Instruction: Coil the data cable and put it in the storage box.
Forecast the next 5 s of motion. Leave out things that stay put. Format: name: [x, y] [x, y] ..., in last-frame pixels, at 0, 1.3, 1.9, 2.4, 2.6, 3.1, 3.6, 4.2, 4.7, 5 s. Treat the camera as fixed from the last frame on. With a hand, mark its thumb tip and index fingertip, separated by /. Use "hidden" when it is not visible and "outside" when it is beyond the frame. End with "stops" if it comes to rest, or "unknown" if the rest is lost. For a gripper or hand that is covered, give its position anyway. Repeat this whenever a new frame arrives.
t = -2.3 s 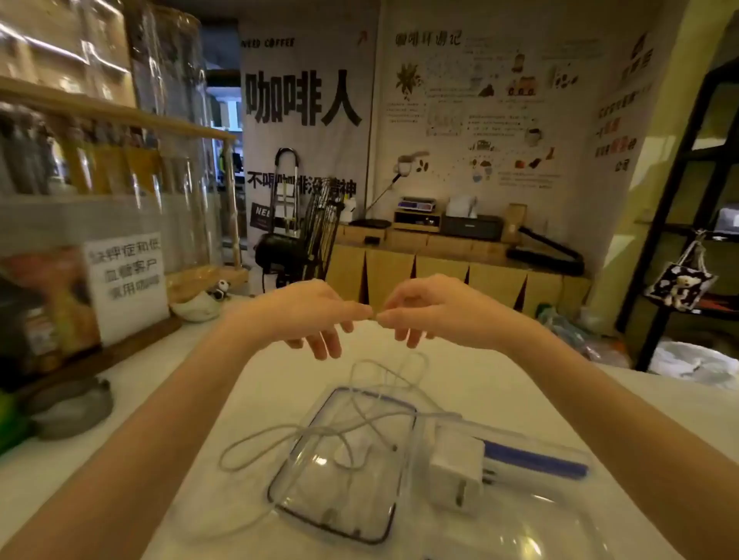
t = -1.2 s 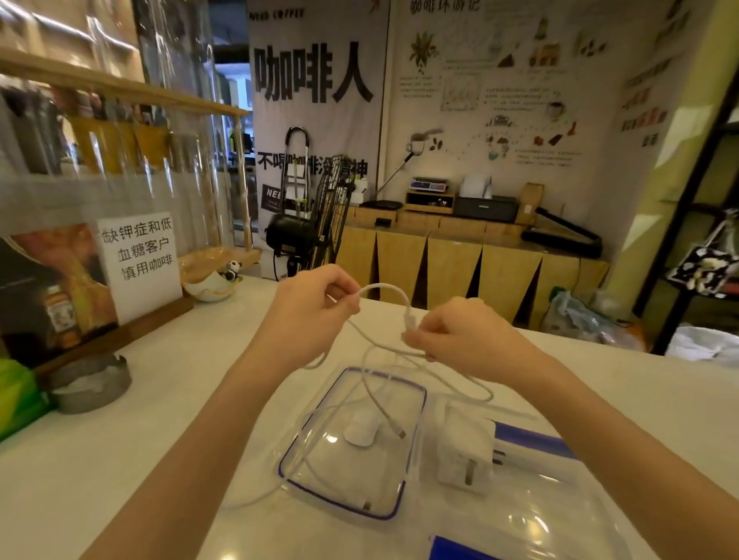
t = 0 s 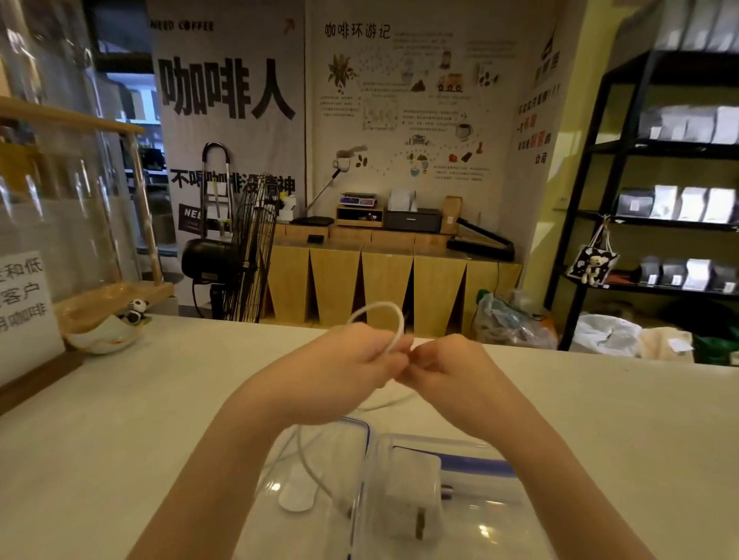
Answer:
white USB data cable: [387, 335] [374, 373] [429, 339] [372, 358] [403, 346] [434, 356] [373, 378] [455, 384] [411, 314] [351, 318]
left hand: [414, 356]/[430, 368] [361, 273]/[391, 264] [391, 262]/[426, 276] [362, 276]/[389, 278] [420, 311]/[434, 368] [397, 271]/[426, 287] [322, 267]/[364, 264] [453, 355]/[419, 418] [384, 256]/[415, 273] [326, 246]/[363, 254]
right hand: [385, 359]/[383, 364] [378, 397]/[372, 412] [417, 329]/[393, 330] [374, 361]/[358, 362] [427, 328]/[409, 314] [433, 310]/[415, 324] [360, 424]/[333, 425] [529, 358]/[441, 363] [431, 340]/[414, 338] [364, 372]/[336, 376]

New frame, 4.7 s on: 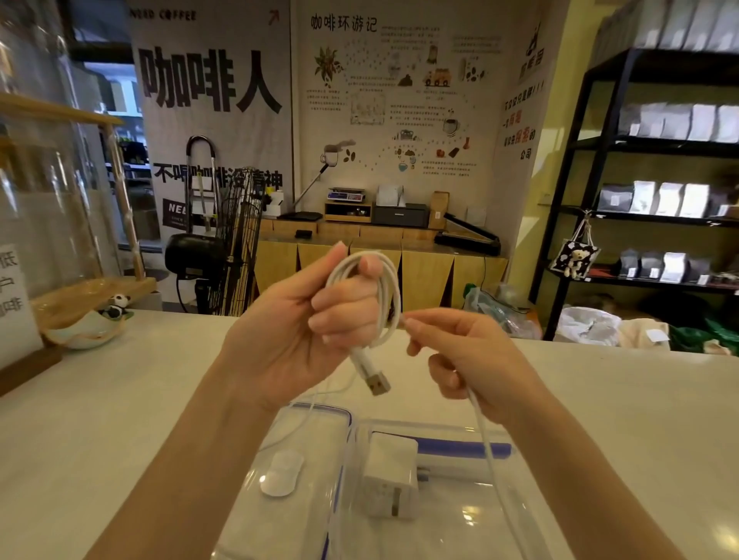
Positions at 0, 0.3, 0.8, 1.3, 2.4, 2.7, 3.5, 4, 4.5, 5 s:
white USB data cable: [381, 300] [323, 305] [388, 346] [338, 285] [405, 352] [425, 312] [398, 325] [404, 333] [404, 341] [413, 310]
left hand: [356, 245]/[383, 260] [300, 236]/[337, 244] [403, 319]/[399, 372] [298, 234]/[332, 242] [408, 288]/[416, 330] [422, 304]/[426, 334] [392, 313]/[385, 336] [399, 319]/[383, 328] [406, 314]/[398, 353] [406, 284]/[421, 322]
right hand: [405, 327]/[389, 325] [338, 358]/[311, 362] [427, 325]/[418, 331] [345, 353]/[320, 354] [405, 294]/[412, 330] [456, 272]/[436, 312] [423, 329]/[409, 362] [418, 340]/[398, 352] [406, 328]/[392, 322] [417, 293]/[423, 293]

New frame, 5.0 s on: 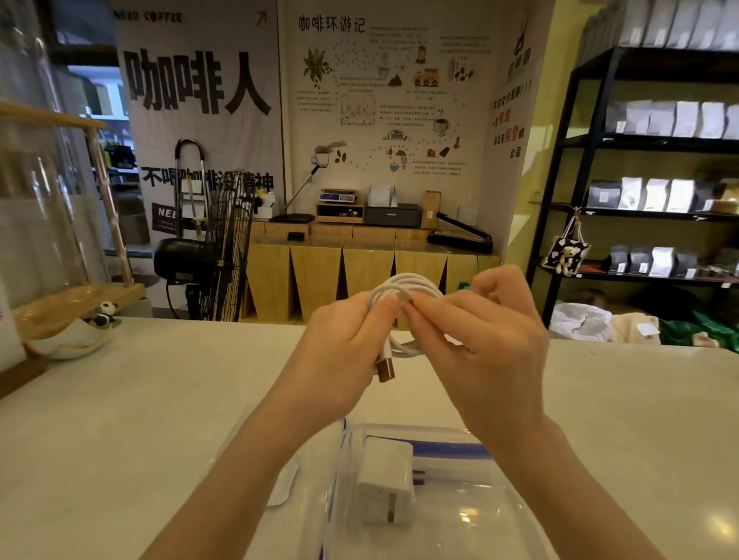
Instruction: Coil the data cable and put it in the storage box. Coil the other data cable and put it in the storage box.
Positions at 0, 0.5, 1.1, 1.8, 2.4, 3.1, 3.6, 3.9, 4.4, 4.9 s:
white USB data cable: [404, 312] [406, 315] [417, 347] [473, 462] [494, 491] [488, 510] stops
white USB data cable: [295, 429] [295, 429] [295, 429] [295, 429] [295, 429] [295, 429] [295, 429] [266, 433] [256, 392] [331, 355]
left hand: [397, 286]/[412, 325] [398, 291]/[407, 332] [405, 318]/[391, 366] [465, 435]/[453, 454] [468, 465]/[466, 496] [474, 452]/[464, 461] [279, 396]/[276, 405] [271, 434]/[265, 435] [280, 338]/[287, 345] [334, 340]/[346, 356]
right hand: [407, 295]/[414, 295] [407, 293]/[400, 261] [448, 295]/[455, 341] [495, 459]/[495, 469] [513, 478]/[513, 477] [495, 433]/[475, 425] [358, 402]/[344, 407] [275, 434]/[285, 439] [249, 419]/[237, 426] [334, 314]/[324, 320]

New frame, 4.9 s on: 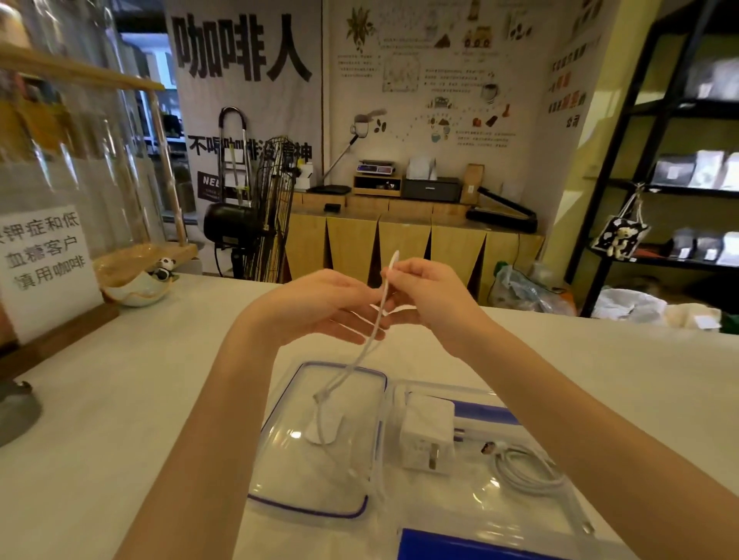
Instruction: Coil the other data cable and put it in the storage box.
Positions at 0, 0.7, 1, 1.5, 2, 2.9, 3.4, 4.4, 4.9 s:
white USB data cable: [380, 312] [395, 294] [406, 294] [412, 271] [378, 297] [420, 331] [375, 369] [355, 311] [438, 297]
left hand: [385, 297]/[394, 314] [397, 304]/[409, 327] [400, 321]/[413, 333] [418, 281]/[439, 302] [397, 202]/[439, 201] [467, 273]/[483, 337] [440, 298]/[448, 350] [324, 193]/[358, 202] [410, 256]/[373, 323]
right hand: [385, 272]/[375, 278] [408, 237]/[390, 255] [399, 238]/[382, 259] [425, 215]/[394, 244] [364, 334]/[347, 330] [466, 283]/[455, 266] [422, 295]/[402, 282] [333, 326]/[316, 370] [437, 313]/[415, 324]

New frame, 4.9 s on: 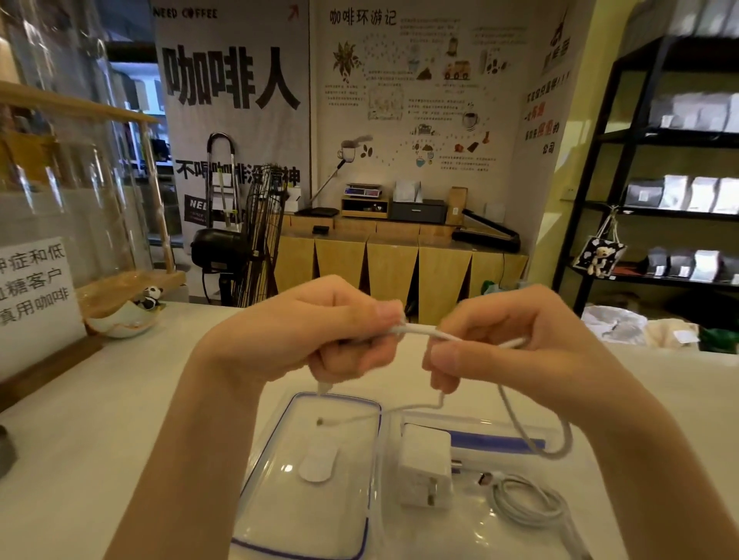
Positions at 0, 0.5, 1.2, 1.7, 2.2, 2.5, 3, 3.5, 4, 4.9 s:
white USB data cable: [433, 334] [443, 307] [462, 306] [416, 263] [427, 292] [420, 285] [443, 304] [363, 322] [405, 326] [372, 305]
left hand: [408, 302]/[373, 368] [398, 280]/[379, 316] [370, 323]/[348, 362] [361, 225]/[360, 267] [353, 239]/[378, 266] [370, 256]/[377, 291] [433, 311]/[405, 342] [334, 222]/[357, 230] [424, 297]/[440, 331] [334, 237]/[367, 239]
right hand: [435, 355]/[414, 365] [463, 295]/[451, 300] [578, 251]/[554, 232] [448, 317]/[448, 318] [390, 375]/[416, 394] [447, 312]/[438, 348] [540, 250]/[505, 263] [371, 342]/[340, 341] [421, 324]/[407, 328] [383, 352]/[357, 349]

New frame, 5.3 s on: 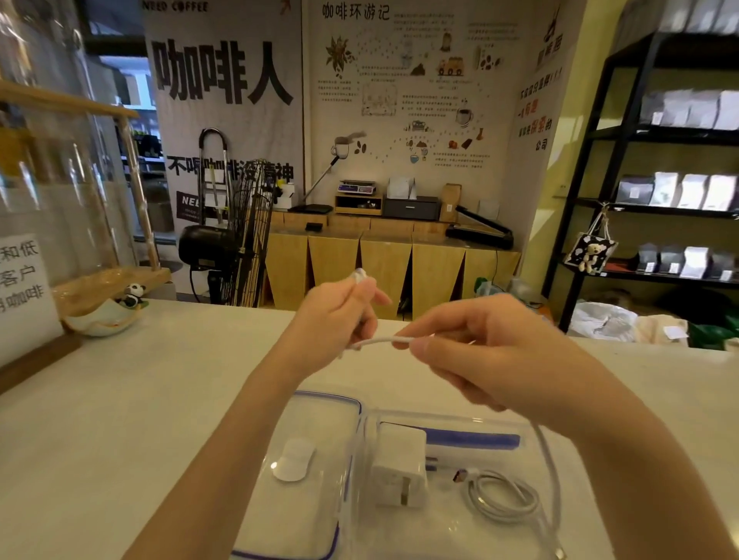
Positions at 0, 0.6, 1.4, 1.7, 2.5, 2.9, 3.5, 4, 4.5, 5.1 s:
white USB data cable: [364, 335] [368, 281] [401, 353] [411, 340] [442, 299] [419, 320] [433, 317] [454, 304] [456, 367] [474, 499]
left hand: [372, 276]/[393, 307] [345, 226]/[365, 241] [437, 308]/[442, 372] [417, 259]/[423, 354] [432, 283]/[435, 317] [414, 296]/[402, 322] [428, 295]/[428, 332] [439, 288]/[438, 329] [449, 341]/[434, 378] [481, 480]/[471, 457]
right hand: [401, 338]/[382, 345] [396, 316]/[374, 322] [423, 325]/[416, 321] [425, 282]/[413, 305] [475, 258]/[456, 280] [428, 315]/[417, 335] [438, 304]/[446, 303] [450, 277]/[435, 285] [480, 326]/[476, 393] [498, 495]/[500, 507]

